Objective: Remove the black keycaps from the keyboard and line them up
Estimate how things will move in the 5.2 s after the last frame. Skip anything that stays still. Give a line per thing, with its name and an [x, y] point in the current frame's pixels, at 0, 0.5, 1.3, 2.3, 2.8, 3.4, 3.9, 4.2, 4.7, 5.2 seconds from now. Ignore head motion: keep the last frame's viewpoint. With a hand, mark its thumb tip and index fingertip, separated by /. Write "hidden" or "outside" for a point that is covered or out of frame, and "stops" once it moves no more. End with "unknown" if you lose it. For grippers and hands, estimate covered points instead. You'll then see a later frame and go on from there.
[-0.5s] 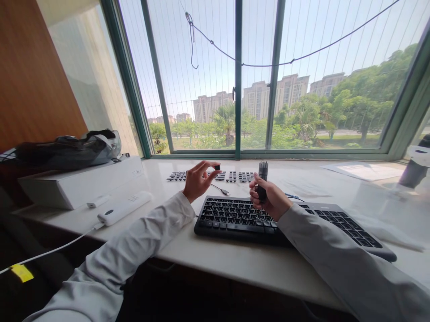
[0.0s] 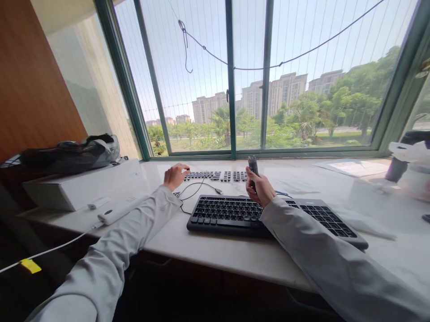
black keycap puller tool: [253, 173] [259, 170] [257, 169] [262, 174] [258, 180] [257, 179] [264, 169] [270, 171] [273, 179] [266, 179]
left hand: [190, 171]/[189, 169] [193, 177]/[194, 176] [192, 179]/[192, 177] [247, 195]/[244, 186] [242, 189]/[239, 181] [244, 192]/[240, 186] [239, 190]/[234, 196] [240, 192]/[236, 198] [252, 209]/[253, 210] [253, 211]/[250, 213]
right hand: [243, 165]/[251, 182] [246, 165]/[253, 178] [245, 166]/[251, 177] [255, 159]/[253, 173] [246, 167]/[245, 177] [251, 164]/[246, 173] [255, 162]/[259, 169] [263, 164]/[262, 169] [264, 164]/[262, 184] [260, 164]/[259, 181]

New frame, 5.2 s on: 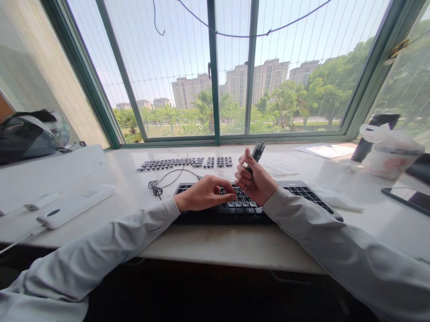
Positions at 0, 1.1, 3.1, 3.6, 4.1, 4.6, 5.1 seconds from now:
black keycap puller tool: [253, 161] [244, 170] [237, 177] [252, 165] [259, 158] [251, 163] [250, 163]
left hand: [238, 197]/[234, 199] [228, 201]/[225, 203] [233, 210]/[227, 201] [234, 201]/[233, 197] [234, 192]/[231, 191] [234, 193]/[231, 188] [235, 194]/[230, 184]
right hand: [247, 143]/[245, 164] [228, 160]/[236, 174] [223, 180]/[227, 186] [232, 163]/[241, 175] [243, 153]/[251, 167] [236, 159]/[245, 171] [235, 161]/[244, 173]

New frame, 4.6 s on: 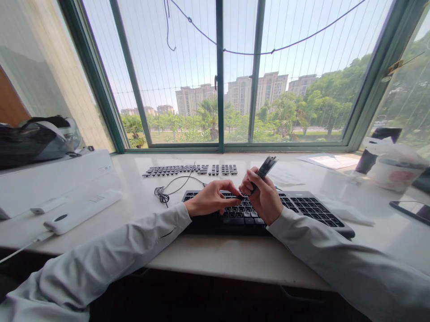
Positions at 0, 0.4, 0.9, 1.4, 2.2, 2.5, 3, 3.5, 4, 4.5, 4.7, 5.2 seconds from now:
black keycap: [241, 198] [240, 197] [238, 196] [231, 182] [233, 180] [233, 180] [193, 139] [177, 166] hidden hidden hidden hidden
left hand: [243, 203]/[238, 198] [244, 204]/[238, 193] [243, 204]/[240, 197] [237, 188]/[236, 182] [237, 186]/[237, 178] [236, 185]/[238, 176] [197, 145]/[195, 138] [179, 170]/[181, 168] [180, 174]/[182, 172] [178, 174]/[180, 171] [177, 173]/[178, 170] [174, 174]/[176, 172]
right hand: [247, 170]/[255, 181] [246, 171]/[254, 183] [245, 172]/[253, 184] [249, 164]/[258, 175] [236, 178]/[237, 185] [235, 180]/[238, 185] [247, 165]/[245, 168] [249, 164]/[251, 170] [248, 164]/[251, 171] [247, 165]/[250, 172] stops

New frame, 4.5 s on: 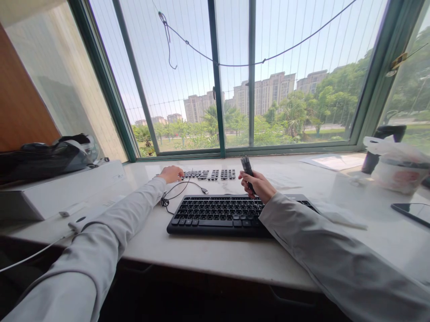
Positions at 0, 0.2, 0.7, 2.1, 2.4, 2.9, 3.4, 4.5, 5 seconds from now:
black keycap puller tool: [249, 174] [249, 175] [247, 175] [250, 173] [255, 169] [253, 171] [249, 177] [239, 186] [239, 186]
left hand: [181, 180]/[183, 177] [180, 178]/[181, 176] [177, 179]/[180, 178] [190, 156]/[188, 157] [232, 184]/[228, 187] [240, 205]/[239, 205] [237, 205]/[233, 210] [230, 213]/[223, 218] [236, 220]/[234, 216]
right hand: [236, 171]/[241, 177] [236, 171]/[240, 177] [236, 173]/[240, 178] [239, 168]/[242, 176] [245, 164]/[249, 168] [245, 164]/[248, 172] [237, 171]/[242, 177] [225, 182]/[231, 187] [226, 181]/[236, 193]

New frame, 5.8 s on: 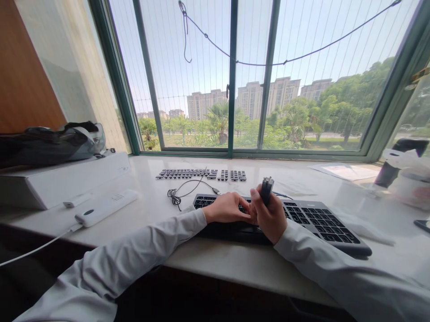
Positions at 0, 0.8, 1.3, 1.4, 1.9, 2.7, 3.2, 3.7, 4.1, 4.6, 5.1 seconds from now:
black keycap puller tool: [265, 194] [266, 195] [267, 196] [268, 197] [275, 176] [263, 183] [264, 183] [265, 182] stops
black keycap: hidden hidden hidden hidden [245, 187] [246, 186] [245, 186] [238, 179] [190, 159] hidden hidden
left hand: [257, 222]/[251, 219] [257, 222]/[251, 220] [256, 221]/[251, 219] [256, 220]/[251, 219] [248, 188]/[249, 187] [250, 191]/[247, 184] [248, 192]/[247, 185] [240, 183]/[238, 177] [192, 162]/[191, 159] [195, 176]/[195, 175] [194, 177]/[194, 176]

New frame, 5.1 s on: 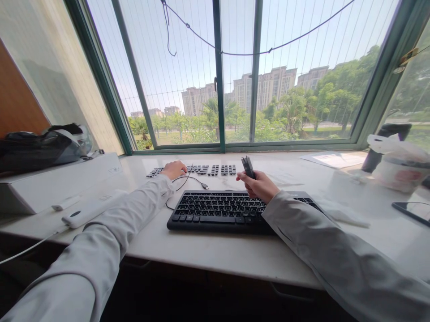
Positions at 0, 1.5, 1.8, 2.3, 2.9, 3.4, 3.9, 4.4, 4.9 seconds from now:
black keycap puller tool: [249, 172] [257, 169] [257, 164] [259, 171] [258, 176] [253, 180] [249, 179] stops
left hand: [185, 174]/[186, 172] [241, 195]/[237, 197] [238, 195]/[235, 196] [242, 201]/[238, 201] [245, 213]/[244, 211] [245, 210]/[243, 212] [238, 211]/[238, 212] stops
right hand: [233, 173]/[238, 179] [245, 163]/[250, 172] [244, 161]/[250, 169] [248, 167]/[255, 179] [243, 170]/[254, 183] [239, 174]/[247, 184] [237, 177]/[242, 186] [236, 178]/[242, 187] [236, 177]/[244, 190]

